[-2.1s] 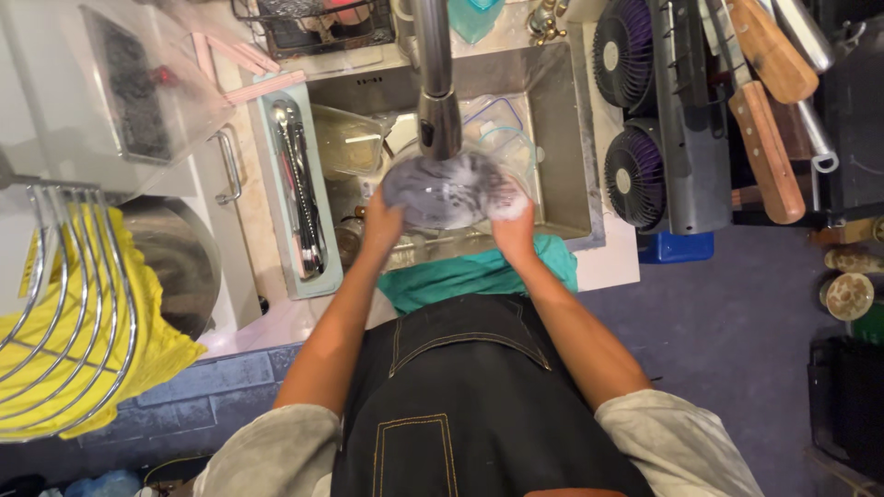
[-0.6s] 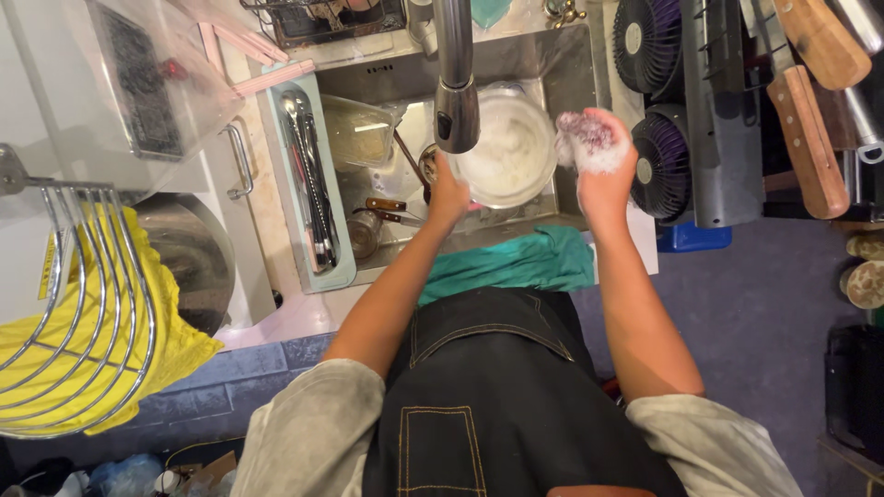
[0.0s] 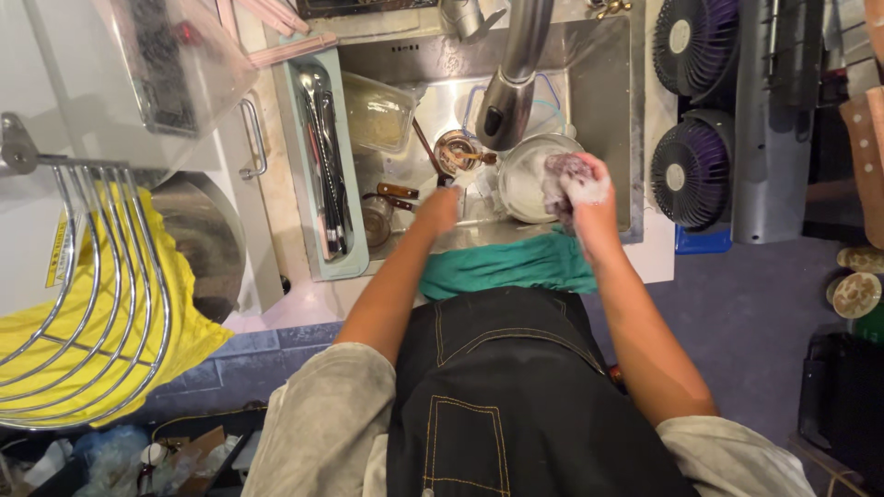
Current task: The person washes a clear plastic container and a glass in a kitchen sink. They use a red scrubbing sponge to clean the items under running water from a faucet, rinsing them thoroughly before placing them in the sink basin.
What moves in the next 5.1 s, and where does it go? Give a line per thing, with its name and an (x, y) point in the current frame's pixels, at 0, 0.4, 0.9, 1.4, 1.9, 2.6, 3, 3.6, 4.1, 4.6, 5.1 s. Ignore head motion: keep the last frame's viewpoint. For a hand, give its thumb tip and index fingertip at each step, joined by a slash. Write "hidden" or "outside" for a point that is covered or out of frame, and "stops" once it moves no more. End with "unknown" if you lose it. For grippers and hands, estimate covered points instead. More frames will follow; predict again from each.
red scrubbing sponge: (570, 182) (522, 204) (544, 207) (502, 46) (490, 39) (481, 64) (479, 58) (494, 149) (478, 199) (505, 158) (494, 176)
wide metal scraper with wooden handle: (412, 193) (423, 190) (439, 186) (437, 183) (448, 179) (442, 177) (442, 180) (433, 189) (484, 192) (473, 219) (502, 227)
left hand: (454, 207)/(460, 195) (418, 181)/(416, 184) (420, 184)/(418, 183) (425, 221)/(419, 205) (452, 220)/(448, 202) (450, 220)/(443, 204) (451, 236)/(440, 213) (448, 232)/(440, 203) (473, 247)/(472, 227) (462, 254)/(456, 241) (473, 246)/(476, 255)
right hand: (564, 179)/(572, 156) (518, 214)/(510, 180) (561, 194)/(547, 200) (501, 50)/(507, 7) (490, 41)/outside (493, 37)/(476, 53) (492, 21)/(489, 33) (500, 99)/(486, 107) (469, 204)/(463, 196) (480, 166)/(489, 154) (543, 151)/(495, 149)

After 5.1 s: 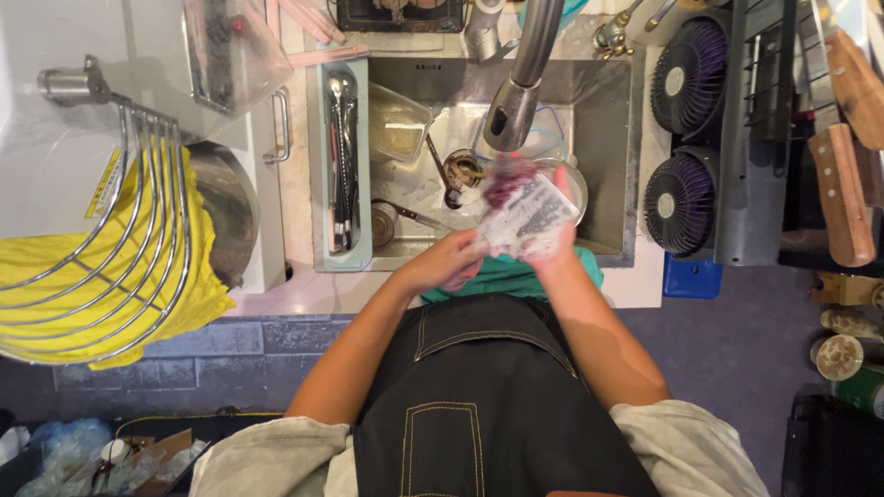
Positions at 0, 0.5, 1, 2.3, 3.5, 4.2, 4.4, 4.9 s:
red scrubbing sponge: (514, 182) (566, 192) (520, 205) (494, 216) (545, 214) (593, 195) (594, 192) (597, 219)
wide metal scraper with wooden handle: (522, 221) (514, 219) (506, 214) (524, 199) (524, 196) (517, 217) stops
narrow metal spatula with dark handle: (425, 221) (425, 221) (425, 221) (425, 221) (425, 221) (425, 221) (442, 209) (484, 179)
left hand: (487, 247)/(488, 258) (473, 248)/(465, 258) (484, 254)/(486, 238) (480, 250)/(476, 244) (500, 228)/(494, 241) (455, 205)/(453, 205) (411, 210)/(410, 209) (419, 197)/(415, 201)
right hand: (560, 164)/(517, 156) (601, 161)/(573, 162) (494, 213)/(495, 207) (477, 214)/(475, 194) (562, 163)/(542, 166) (610, 192)/(602, 175) (616, 180)/(591, 176) (624, 208)/(606, 201)

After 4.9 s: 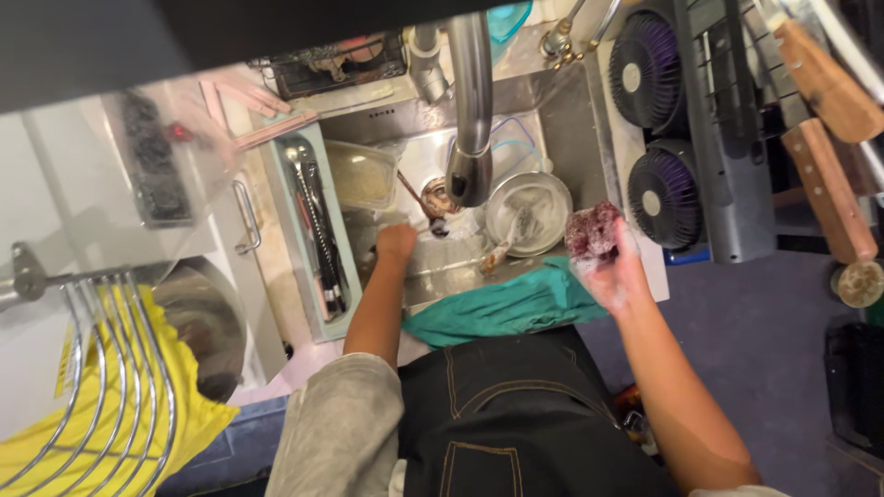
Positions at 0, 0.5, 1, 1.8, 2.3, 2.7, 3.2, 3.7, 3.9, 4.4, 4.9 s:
red scrubbing sponge: (594, 235) (497, 238) (502, 225) (539, 223) (512, 231) (532, 214) (487, 243) (561, 192) (510, 235) (489, 254) (494, 259)
narrow metal spatula with dark handle: (473, 227) (507, 189) (526, 182) (504, 200) (529, 194) (507, 237) (522, 192) (491, 226) (498, 200) (515, 177) (507, 226)
left hand: (409, 235)/(406, 239) (481, 246)/(486, 237) (492, 247)/(486, 240) (482, 252)/(487, 258) (497, 267)/(488, 257) (490, 272)/(483, 265) (492, 261)/(487, 257) (469, 271)/(465, 262) (493, 264)/(477, 237) (465, 224)/(468, 224) (484, 224)/(491, 227)
right hand: (619, 219)/(599, 214) (503, 221)/(492, 210) (504, 204)/(494, 206) (563, 189)/(534, 187) (513, 207)/(509, 213) (529, 188)/(524, 205) (496, 229)/(478, 224) (597, 168)/(559, 166) (535, 204)/(498, 211) (477, 236)/(466, 243) (501, 272)/(501, 268)

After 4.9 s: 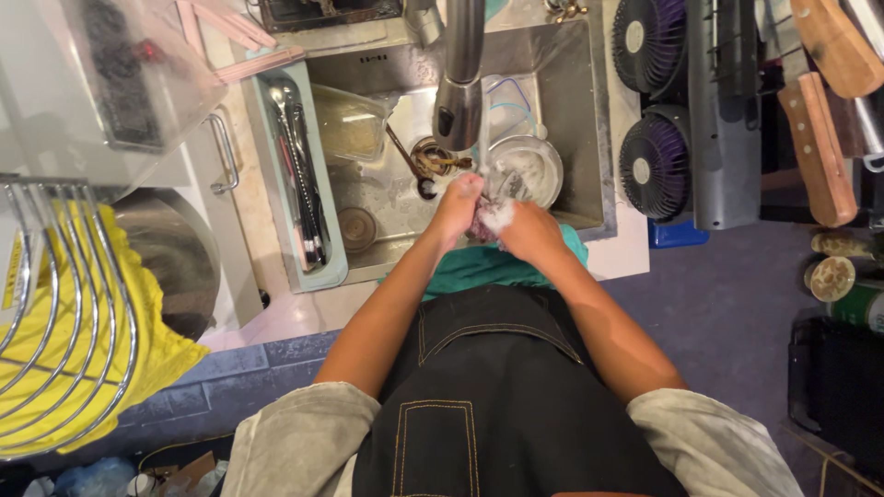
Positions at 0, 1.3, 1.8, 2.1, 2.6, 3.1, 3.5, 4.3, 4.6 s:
red scrubbing sponge: (489, 214) (526, 179) (530, 182) (526, 183) (543, 187) (552, 183) (489, 203) (506, 210) (503, 203)
narrow metal spatula with dark handle: (506, 188) (442, 228) stops
clear glass tumbler: (356, 229) (364, 212) (383, 210) (375, 210) hidden hidden hidden (365, 225) (365, 225)
small clear plastic cap: hidden hidden hidden hidden hidden (426, 201) (449, 196) (470, 200) (469, 206)
left hand: (482, 179)/(490, 185) (374, 218)/(386, 200) (408, 237)/(400, 203) (413, 214)/(408, 213) (406, 218)/(405, 218) (421, 200)/(426, 201) (446, 180)/(451, 169) (460, 181)/(471, 179) (494, 214)/(478, 177)
right hand: (495, 227)/(495, 224) (553, 161)/(538, 162) (557, 164)/(543, 161) (551, 165)/(538, 162) (570, 174)/(555, 165) (579, 170)/(566, 163) (507, 191)/(497, 177) (487, 216)/(496, 190) (510, 205)/(498, 186)

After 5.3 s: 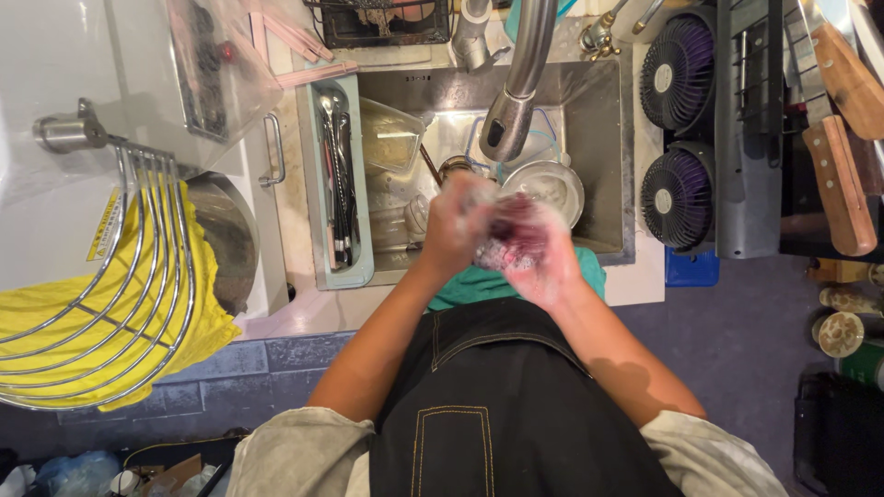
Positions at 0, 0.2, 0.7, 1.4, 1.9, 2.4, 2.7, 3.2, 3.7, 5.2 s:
red scrubbing sponge: (515, 231) (538, 222) (524, 236) (498, 204) (576, 196) (563, 190) (496, 206) (493, 241) (514, 236) (525, 208)
small clear plastic cap: (477, 204) (470, 204) (494, 228) (472, 221) hidden hidden hidden hidden hidden hidden
clear domed shaker lid: (418, 215) (418, 215) (418, 215) (418, 215) (416, 216) (456, 215) (474, 217) (485, 228) (484, 205) (496, 230)
left hand: (488, 203)/(483, 191) (486, 203)/(472, 186) (492, 258)/(500, 242) (479, 228)/(473, 232) (424, 234)/(422, 237) (449, 209)/(446, 215) (477, 217)/(482, 211) (451, 201)/(457, 199) (452, 194)/(454, 184) (449, 204)/(465, 183)
right hand: (529, 205)/(506, 204) (569, 199)/(530, 186) (528, 207)/(526, 205) (486, 214)/(490, 188) (565, 189)/(567, 185) (578, 173)/(563, 167) (494, 198)/(490, 181) (474, 238)/(475, 222) (495, 219)/(506, 199) (532, 187)/(501, 190)

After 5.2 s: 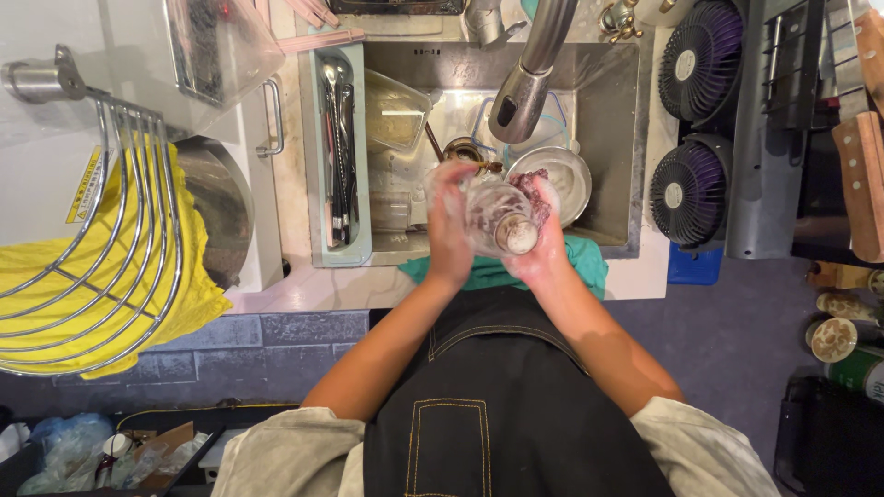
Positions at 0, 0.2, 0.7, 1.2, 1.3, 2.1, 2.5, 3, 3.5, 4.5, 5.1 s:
red scrubbing sponge: (530, 197) (533, 199) (518, 122) (502, 48) (502, 50) (502, 67) (510, 65) (495, 178) (503, 186) (516, 196) (542, 204)
clear domed shaker lid: (500, 218) (506, 220) (454, 178) (469, 116) (471, 114) (476, 118) (471, 154) (493, 169) (486, 179) (522, 197) (508, 198)
left hand: (453, 189)/(470, 168) (531, 253)/(516, 193) (470, 175)/(460, 153) (506, 144)/(494, 120) (509, 145)/(492, 123) (520, 148)/(495, 126) (441, 135)/(470, 138) (469, 148)/(489, 140) (459, 153)/(491, 148) (491, 157)/(518, 154) (460, 168)/(510, 159)
right hand: (539, 176)/(507, 178) (542, 176)/(510, 176) (518, 74)/(519, 71) (504, 66)/(503, 53) (512, 58)/(515, 43) (504, 48)/(508, 56) (529, 53)/(522, 60) (492, 172)/(491, 148) (505, 208)/(501, 187) (503, 207)/(501, 184) (550, 177)/(540, 166)

